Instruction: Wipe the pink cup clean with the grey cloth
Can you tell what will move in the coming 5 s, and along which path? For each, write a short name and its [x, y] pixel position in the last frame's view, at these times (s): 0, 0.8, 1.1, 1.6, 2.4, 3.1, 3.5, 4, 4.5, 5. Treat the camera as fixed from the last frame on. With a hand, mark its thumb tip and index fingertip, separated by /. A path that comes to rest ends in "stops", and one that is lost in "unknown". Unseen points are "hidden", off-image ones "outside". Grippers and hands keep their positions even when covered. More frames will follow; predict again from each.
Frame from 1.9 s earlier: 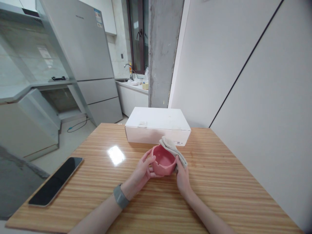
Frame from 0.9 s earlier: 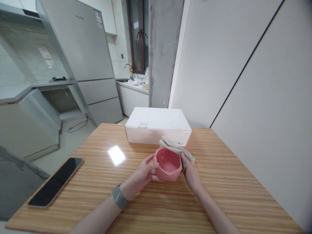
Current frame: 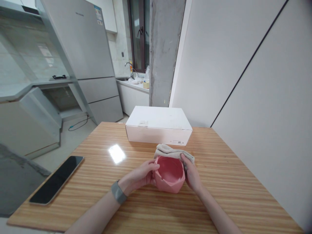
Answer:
pink faceted cup: [170, 174] [165, 161] [170, 170] [163, 160] [162, 157] [156, 155] [161, 152] [157, 153] [161, 152] [160, 153]
left hand: [161, 166]/[165, 164] [157, 154]/[161, 154] [160, 162]/[161, 157] [157, 157]/[157, 151] [154, 154]/[161, 150] [151, 151]/[151, 148] [153, 152]/[156, 147] [156, 154]/[152, 146] [153, 151]/[153, 144] [156, 155]/[152, 146]
right hand: [180, 152]/[173, 151] [177, 156]/[174, 149] [180, 152]/[174, 150] [182, 151]/[177, 147] [181, 151]/[171, 147] [172, 156]/[169, 150] [179, 149]/[171, 146] [176, 154]/[170, 149] [180, 151]/[174, 147] [180, 152]/[172, 147]

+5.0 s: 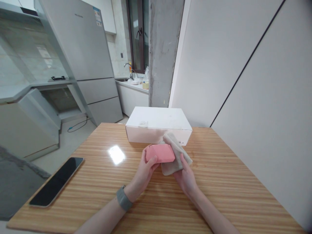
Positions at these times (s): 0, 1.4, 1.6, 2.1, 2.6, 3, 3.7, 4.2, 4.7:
left hand: [157, 155]/[153, 146] [154, 155]/[150, 143] [156, 156]/[146, 143] [154, 154]/[152, 144] [158, 158]/[153, 146] [159, 158]/[150, 144] [155, 154]/[155, 145] [156, 155]/[149, 145] [148, 150]/[147, 143]

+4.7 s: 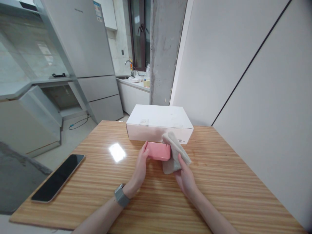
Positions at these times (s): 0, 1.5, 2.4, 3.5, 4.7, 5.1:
pink faceted cup: [158, 151] [164, 154] [163, 160] [159, 166] [160, 167] [165, 162]
grey cloth: [175, 153] [183, 149] [178, 151] [172, 155] hidden [176, 149]
left hand: [148, 148]/[148, 141] [163, 163]/[154, 143] [162, 162]/[165, 150] [161, 158]/[161, 152] [160, 159]/[161, 153] [166, 172]/[162, 149]
right hand: [179, 152]/[174, 147] [189, 150]/[181, 145] [178, 160]/[176, 152] [173, 161]/[169, 152] unknown

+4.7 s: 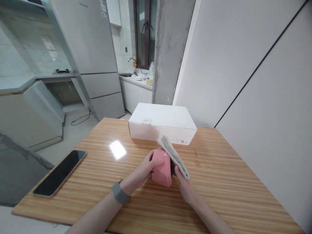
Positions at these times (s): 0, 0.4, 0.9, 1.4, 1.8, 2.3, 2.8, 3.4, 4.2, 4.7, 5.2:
pink faceted cup: [162, 168] [167, 163] [168, 163] [163, 163] [169, 163] [169, 164] [164, 161] [167, 161] [162, 163] [170, 162] [168, 165]
left hand: [163, 160]/[163, 153] [168, 173]/[165, 149] [168, 171]/[161, 144] [161, 155]/[162, 148] [171, 182]/[163, 146] [172, 178]/[164, 146] [163, 159]/[161, 149] [171, 179]/[162, 143] [160, 154]/[164, 151] [171, 176]/[163, 145] [167, 168]/[163, 149]

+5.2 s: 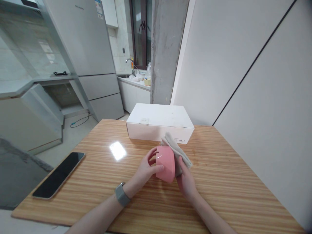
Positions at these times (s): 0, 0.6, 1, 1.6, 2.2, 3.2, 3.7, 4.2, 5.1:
pink faceted cup: [165, 164] [168, 160] [167, 161] [162, 163] [167, 162] [165, 160] [164, 162] [156, 154] [154, 153]
left hand: [164, 167]/[161, 148] [167, 174]/[160, 144] [169, 177]/[160, 143] [159, 155]/[163, 152] [171, 179]/[161, 145] [168, 175]/[160, 144] [167, 169]/[161, 147] [151, 147]/[158, 146] [151, 147]/[155, 144]
right hand: [179, 155]/[172, 150] [180, 152]/[172, 148] [179, 153]/[171, 148] [174, 158]/[170, 150] [178, 153]/[172, 150] [177, 152]/[170, 149] [177, 157]/[171, 151] [185, 151]/[180, 147] [187, 149]/[183, 144]

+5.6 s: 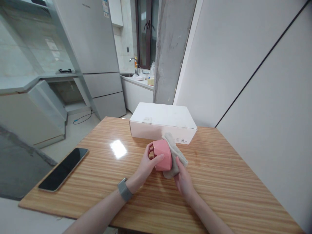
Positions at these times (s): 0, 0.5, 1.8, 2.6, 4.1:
pink faceted cup: [162, 155] [166, 154] [167, 156] [160, 153] [215, 163]
grey cloth: [175, 156] [180, 157] [180, 151] [178, 162] [226, 208]
left hand: [163, 154]/[157, 143] [169, 168]/[156, 139] [165, 156]/[163, 147] [166, 162]/[152, 139] [228, 177]/[212, 150]
right hand: [177, 155]/[170, 150] [183, 153]/[175, 149] [182, 153]/[173, 148] [189, 150]/[180, 149] [238, 193]/[238, 190]

